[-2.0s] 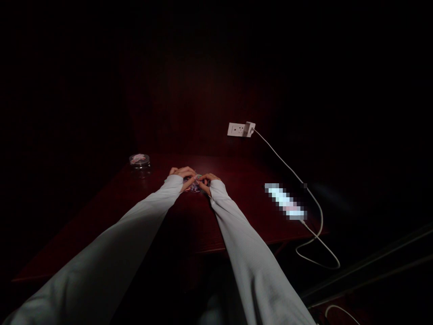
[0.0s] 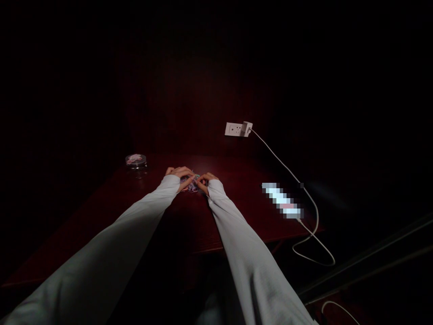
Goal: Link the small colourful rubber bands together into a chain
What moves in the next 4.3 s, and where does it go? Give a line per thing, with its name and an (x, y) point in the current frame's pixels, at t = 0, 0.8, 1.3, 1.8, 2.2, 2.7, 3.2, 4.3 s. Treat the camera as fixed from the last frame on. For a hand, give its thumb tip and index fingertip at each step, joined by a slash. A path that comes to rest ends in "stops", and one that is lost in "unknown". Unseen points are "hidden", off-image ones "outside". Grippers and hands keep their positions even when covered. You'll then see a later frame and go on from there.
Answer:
small pink rubber band: (196, 178) (242, 179) stops
left hand: (193, 177)/(193, 178) (189, 177)/(191, 176) (189, 177)/(191, 176) (185, 172)/(188, 173) (187, 179)/(191, 179) (194, 187)/(195, 185) stops
right hand: (195, 181)/(196, 183) (243, 179)/(244, 181) (242, 183)/(244, 182) (224, 179)/(224, 176) (200, 182)/(198, 180) (201, 188)/(200, 184) (200, 188)/(200, 186) (202, 183)/(203, 182)

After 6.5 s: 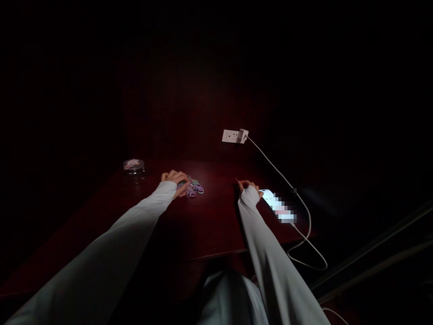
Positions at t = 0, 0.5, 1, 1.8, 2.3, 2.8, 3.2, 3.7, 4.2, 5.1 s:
left hand: (188, 183)/(188, 183) (185, 179)/(186, 181) (184, 179)/(185, 181) (190, 182)/(191, 183) (193, 188)/(195, 187) (193, 192)/(194, 190) (192, 191)/(192, 191) (191, 191)/(192, 189) (198, 193)/(194, 190) (196, 189)/(195, 190)
right hand: (238, 181)/(238, 184) (242, 186)/(242, 189) (242, 187)/(242, 188) (198, 186)/(199, 187) (197, 191)/(199, 191) (199, 193)/(198, 192) (201, 191)/(199, 190) stops

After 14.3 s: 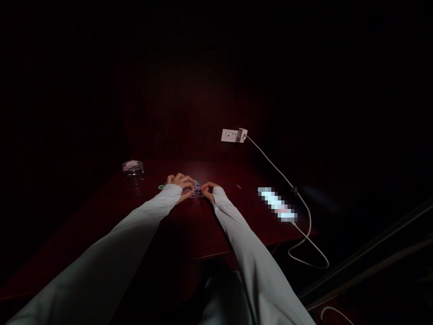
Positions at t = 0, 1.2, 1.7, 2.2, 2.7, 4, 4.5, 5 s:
small pink rubber band: hidden hidden hidden hidden (199, 187) (211, 178) (238, 185) (238, 187)
left hand: (193, 190)/(193, 191) (194, 190)/(193, 192) (193, 190)/(193, 192) (193, 190)/(193, 191) (194, 190)/(193, 191) (191, 184)/(192, 182) (184, 179)/(185, 179) (183, 177)/(184, 179)
right hand: (201, 191)/(200, 191) (200, 191)/(200, 190) (200, 190)/(200, 190) (201, 191)/(200, 190) (200, 191)/(199, 191) (213, 181)/(211, 181) (237, 183)/(238, 186) (237, 185)/(240, 186)

